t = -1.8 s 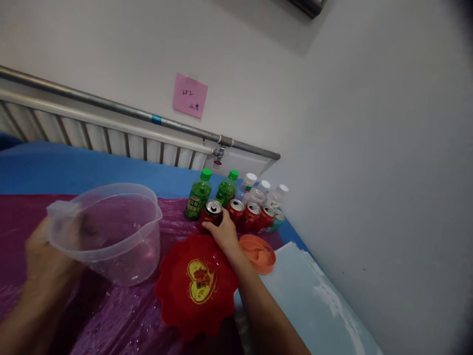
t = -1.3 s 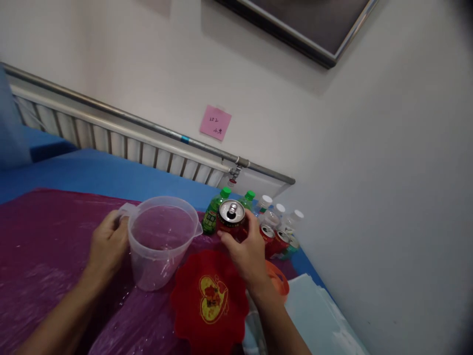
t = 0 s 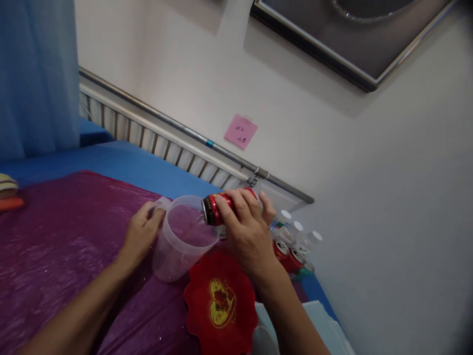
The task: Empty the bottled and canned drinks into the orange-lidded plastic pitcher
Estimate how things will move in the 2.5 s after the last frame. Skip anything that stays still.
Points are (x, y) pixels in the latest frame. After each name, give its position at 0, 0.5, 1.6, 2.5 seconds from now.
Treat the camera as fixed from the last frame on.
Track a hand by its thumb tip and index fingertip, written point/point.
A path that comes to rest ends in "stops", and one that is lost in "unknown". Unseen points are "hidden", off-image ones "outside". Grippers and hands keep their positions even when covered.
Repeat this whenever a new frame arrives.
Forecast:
red can with black rim: (228, 206) (225, 207) (223, 206) (246, 209)
left hand: (163, 208)/(164, 213) (163, 208)/(163, 214) (162, 207)/(165, 208) (161, 202)/(151, 182)
right hand: (229, 210)/(218, 197) (223, 212)/(211, 199) (220, 213)/(208, 201) (240, 220)/(252, 192)

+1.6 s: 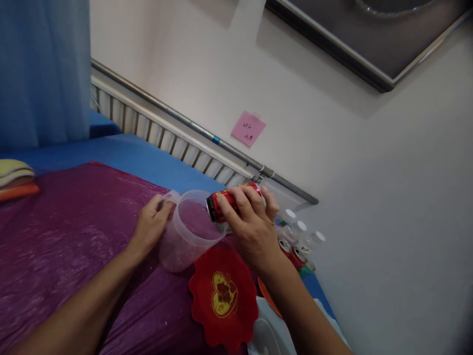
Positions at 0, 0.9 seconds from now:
red can with black rim: (233, 201) (256, 206)
left hand: (172, 199)/(174, 202) (175, 194)/(165, 175)
right hand: (229, 208)/(218, 196) (249, 216)/(262, 189)

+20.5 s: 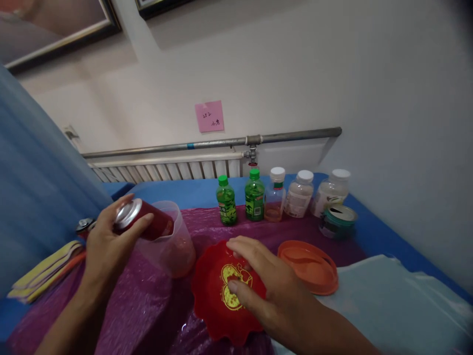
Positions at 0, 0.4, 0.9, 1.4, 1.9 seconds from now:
left hand: (148, 213)/(132, 194) (162, 218)/(147, 204) (161, 218)/(144, 203) stops
right hand: (234, 282)/(224, 242) (236, 280)/(222, 245) (235, 279)/(220, 249) (235, 277)/(220, 251) (233, 277)/(219, 256)

